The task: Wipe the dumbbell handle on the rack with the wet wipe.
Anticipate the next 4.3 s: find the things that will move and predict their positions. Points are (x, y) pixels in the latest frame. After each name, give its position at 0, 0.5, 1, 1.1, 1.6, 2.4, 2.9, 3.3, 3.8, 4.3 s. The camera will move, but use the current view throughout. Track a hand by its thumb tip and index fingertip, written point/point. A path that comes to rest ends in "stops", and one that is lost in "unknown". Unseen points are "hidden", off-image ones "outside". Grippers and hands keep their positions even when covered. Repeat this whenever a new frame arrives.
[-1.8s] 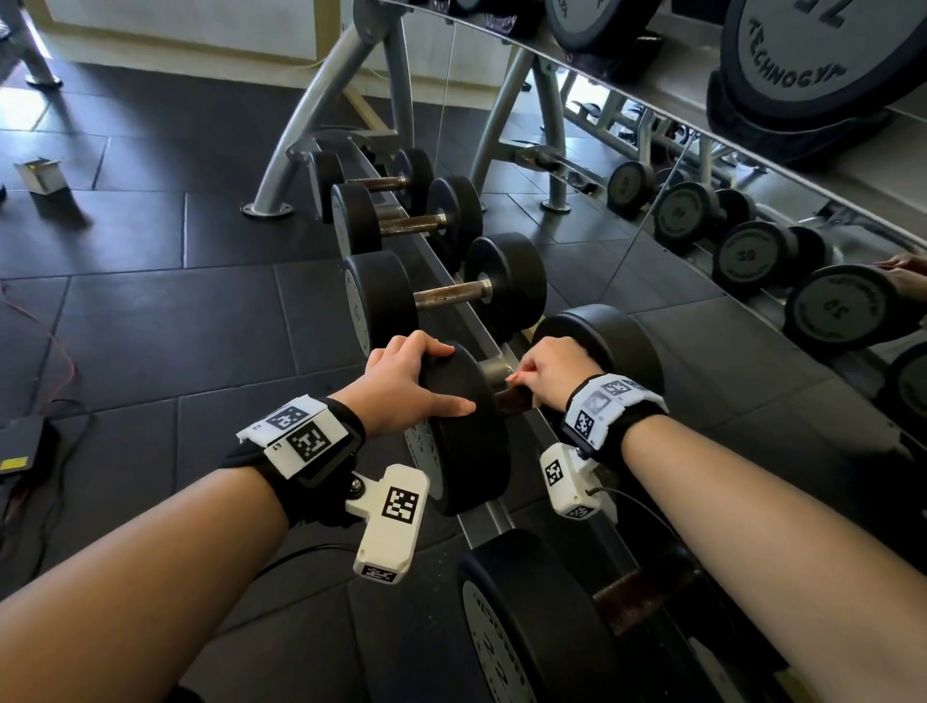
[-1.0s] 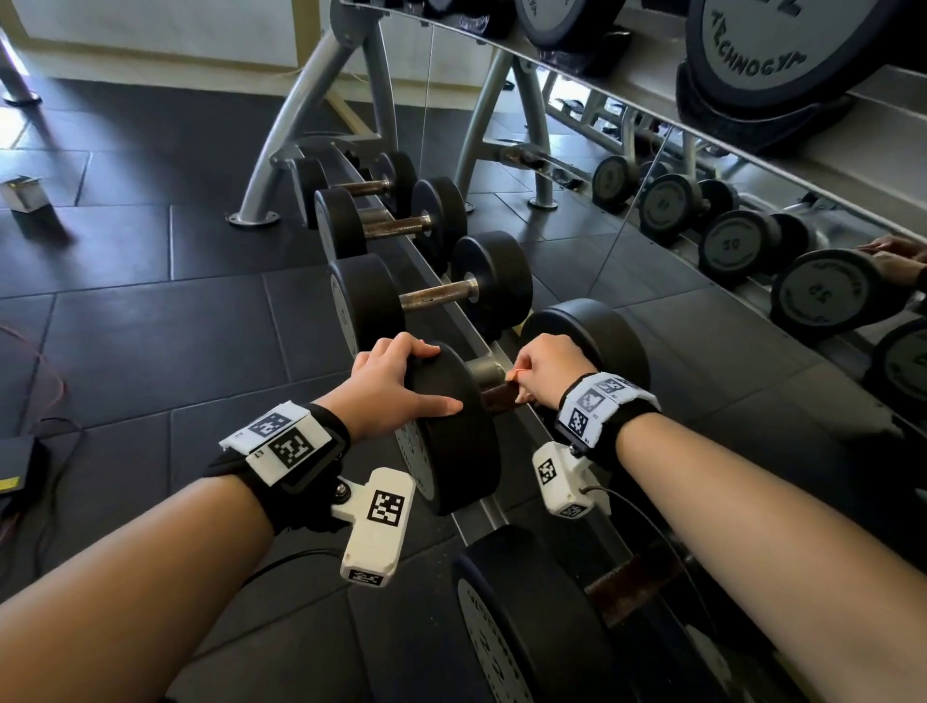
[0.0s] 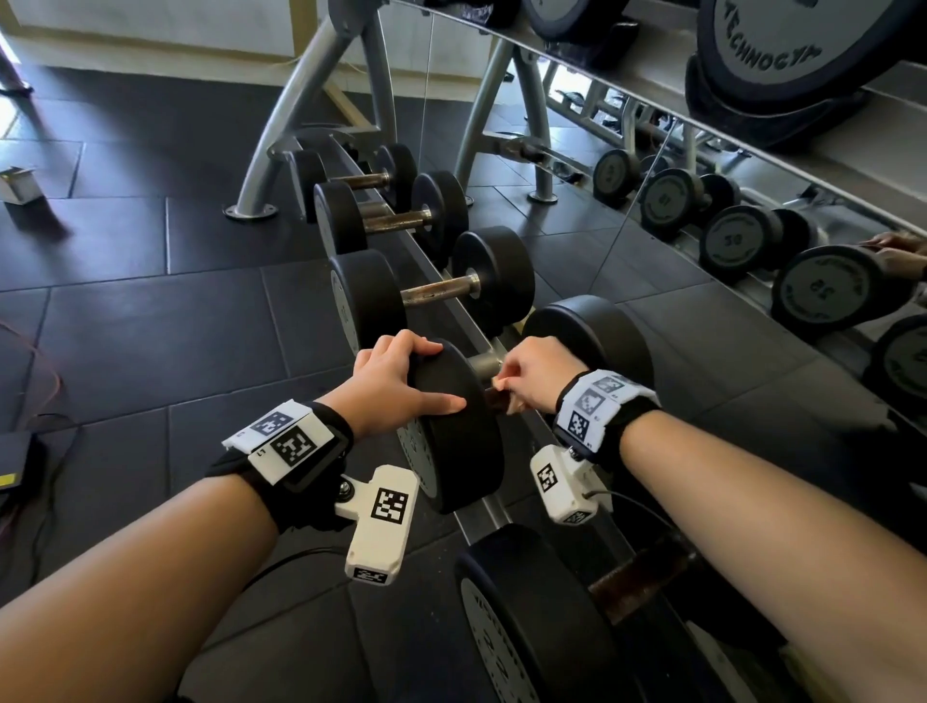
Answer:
small folded rust-stained wet wipe: (507, 394) (547, 399) (507, 406) (523, 404) (519, 397) (523, 399) (501, 400) (518, 395) (479, 331) (464, 281)
left hand: (458, 400)/(438, 344) (459, 399)/(440, 345) (458, 399)/(439, 344) (458, 399)/(439, 344) (457, 398)/(439, 342) (455, 400)/(438, 343) (455, 400)/(437, 344) (457, 402)/(439, 345) (422, 348)/(427, 332) (381, 288)/(371, 245)
right hand: (498, 384)/(500, 389) (542, 377)/(555, 388) (504, 407)/(513, 407) (518, 383)/(533, 396) (514, 383)/(525, 382) (516, 383)/(528, 388) (491, 386)/(503, 394) (510, 379)/(521, 388) (465, 314)/(481, 316) (449, 264)/(461, 269)

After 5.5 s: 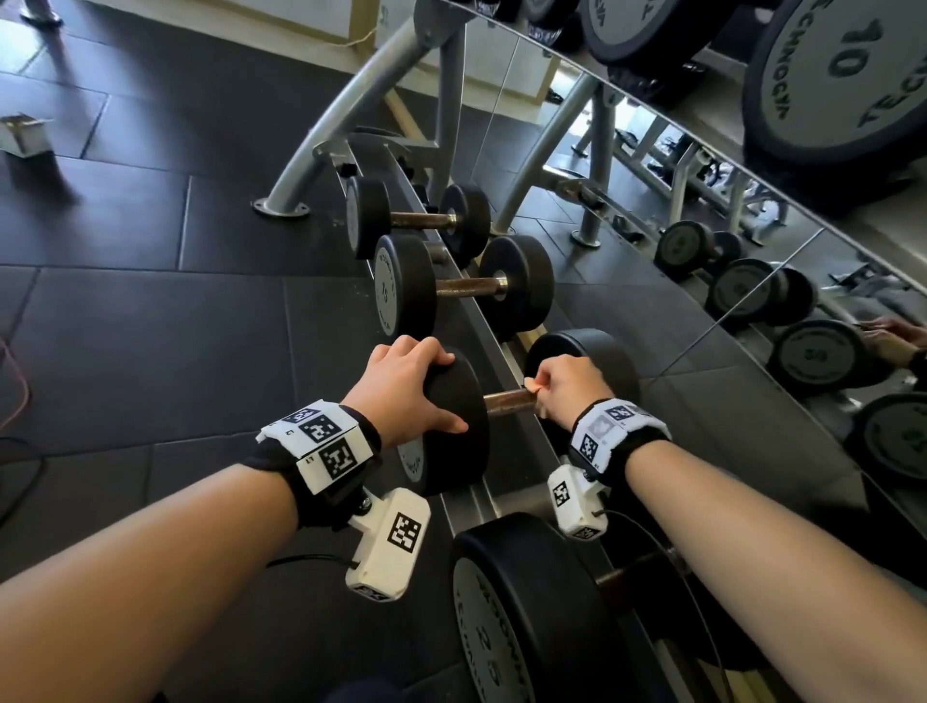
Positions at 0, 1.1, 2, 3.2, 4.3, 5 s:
small folded rust-stained wet wipe: (536, 390) (530, 394) (508, 394) (524, 384) (486, 392) (532, 387)
right hand: (528, 381)/(537, 395) (510, 379)/(526, 392) (509, 399)/(514, 400) (531, 384)/(523, 386) (480, 393)/(471, 396) (542, 391)/(532, 394)

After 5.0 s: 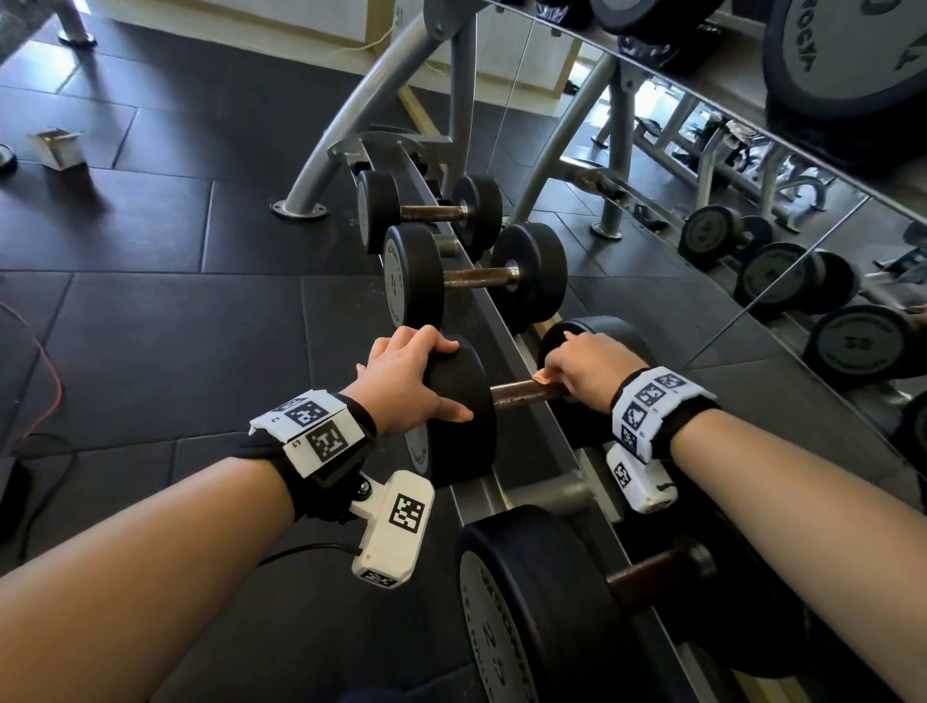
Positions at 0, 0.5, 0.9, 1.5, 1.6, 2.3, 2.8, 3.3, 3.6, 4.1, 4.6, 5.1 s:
small folded rust-stained wet wipe: (543, 377) (534, 386) (514, 392) (494, 391) (510, 392) (531, 385) (556, 376) (565, 390) (507, 403) (510, 385) (514, 378) (508, 346)
left hand: (468, 412)/(454, 345) (468, 412)/(452, 344) (468, 411)/(453, 343) (468, 412)/(452, 345) (469, 413)/(453, 344) (468, 417)/(455, 347) (447, 392)/(459, 345) (480, 368)/(459, 337) (477, 366)/(458, 345) (465, 357)/(457, 347) (464, 357)/(457, 347) (460, 327)/(467, 319)
right hand: (553, 380)/(543, 384) (544, 384)/(532, 388) (519, 391)/(511, 389) (496, 392)/(484, 393) (518, 394)/(508, 392) (536, 390)/(523, 393) (542, 367)/(545, 376) (567, 391)/(566, 393) (505, 400)/(505, 412) (506, 389)/(504, 390) (511, 383)/(510, 377) (502, 349)/(505, 346)

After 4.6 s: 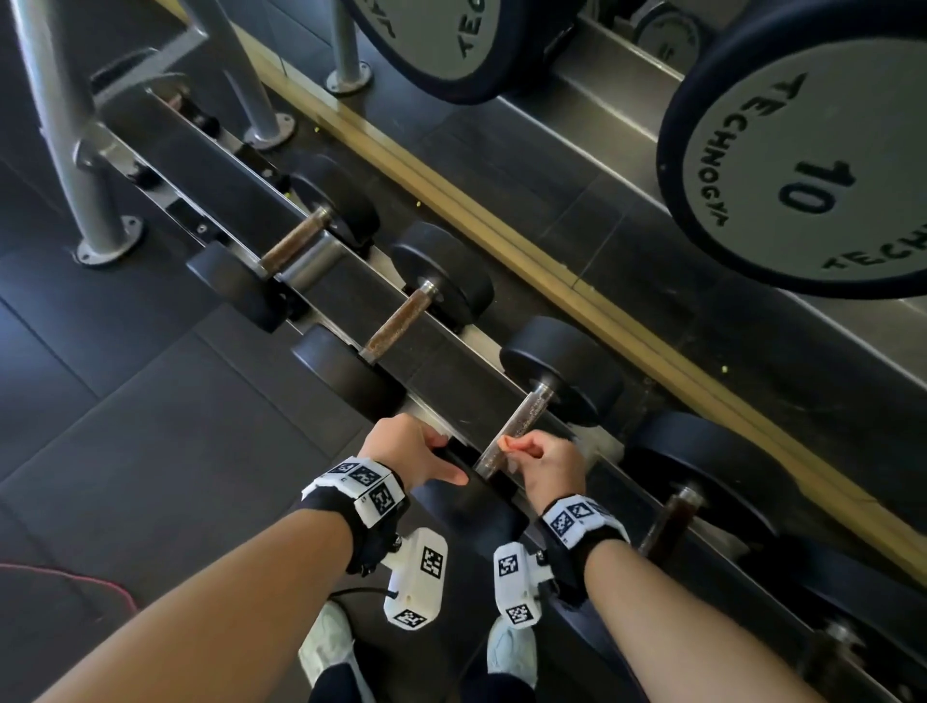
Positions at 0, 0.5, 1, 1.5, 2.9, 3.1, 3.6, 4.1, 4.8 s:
small folded rust-stained wet wipe: (505, 446) (487, 426) (423, 349) (420, 305) (371, 337) (395, 303) (398, 304) (389, 311) (367, 335)
left hand: (464, 478)/(442, 441) (444, 456)/(436, 419) (350, 369)/(328, 319) (354, 362)/(324, 306) (336, 359)/(326, 310) stops
right hand: (505, 448)/(503, 453) (483, 429)/(485, 432) (422, 344)/(420, 348) (425, 307)/(425, 301) (373, 340)/(366, 332) (398, 310)/(391, 301) (398, 306)/(395, 301) (393, 309)/(387, 306) (370, 331)/(363, 332)

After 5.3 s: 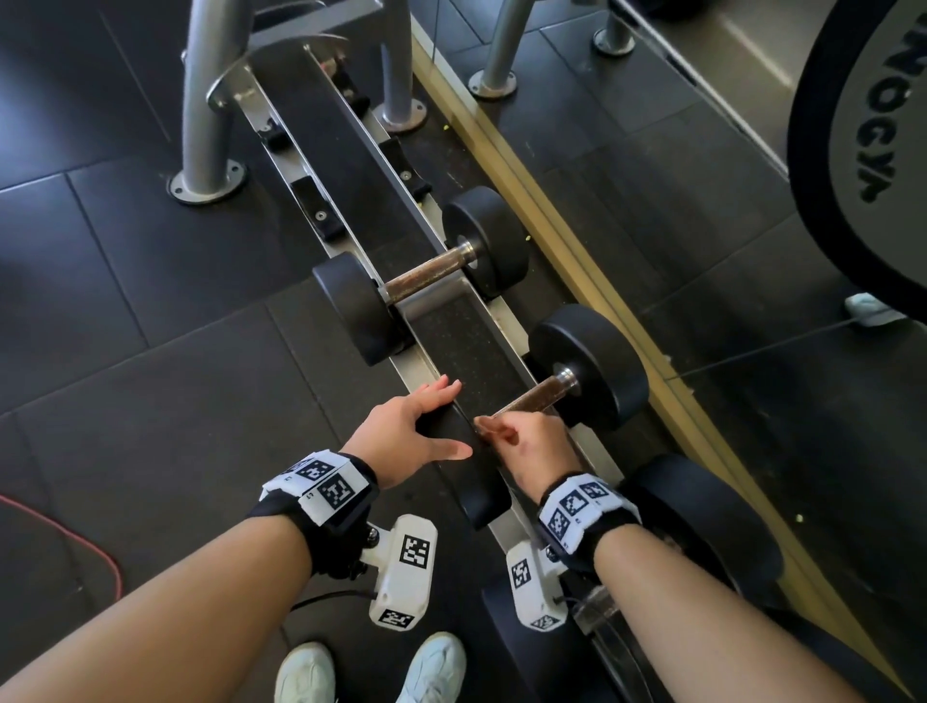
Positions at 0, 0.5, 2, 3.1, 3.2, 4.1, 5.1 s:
small folded rust-stained wet wipe: (484, 425) (481, 427) (483, 420) (515, 396) (522, 391) (524, 383) (483, 421)
right hand: (481, 426)/(480, 436) (479, 429)/(476, 437) (492, 421)/(474, 416) (539, 409)/(508, 386) (542, 402)/(521, 378) (539, 391)/(524, 381) (500, 421)/(474, 414)

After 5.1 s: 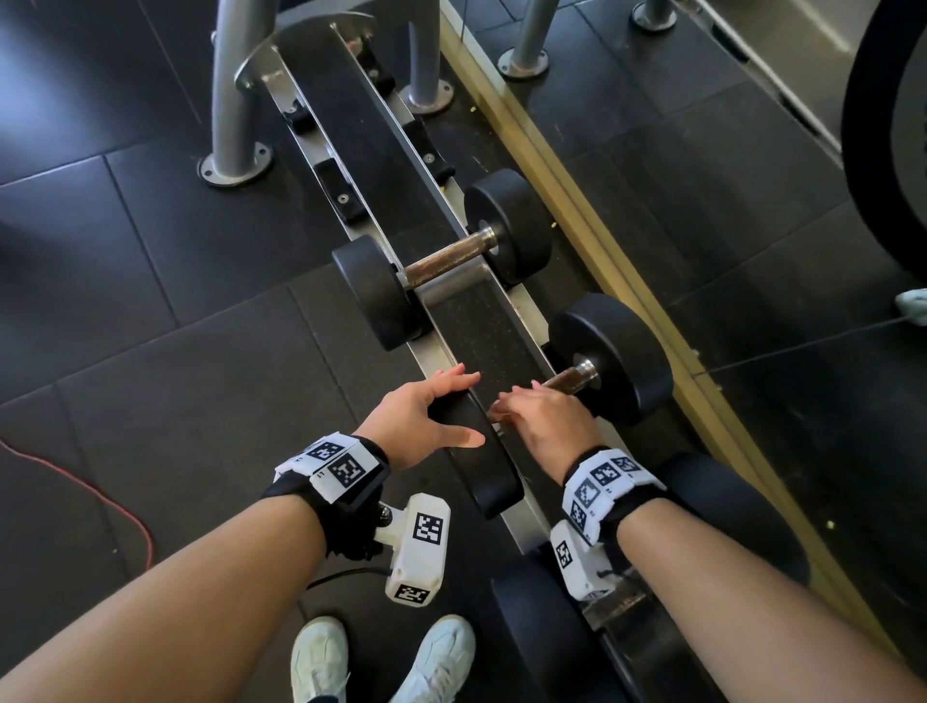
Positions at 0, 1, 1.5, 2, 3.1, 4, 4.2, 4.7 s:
small folded rust-stained wet wipe: (498, 410) (541, 395) (530, 404) (493, 276) (400, 266) (426, 248) (397, 261) (398, 262)
left hand: (479, 439)/(479, 372) (477, 440)/(480, 372) (477, 441)/(477, 372) (400, 274)/(406, 237) (378, 276)/(359, 239) stops
right hand: (515, 411)/(490, 403) (544, 418)/(527, 410) (534, 404)/(528, 400) (488, 268)/(493, 279) (402, 267)/(393, 262) (435, 243)/(428, 242) (402, 255)/(395, 259) (399, 258)/(389, 263)

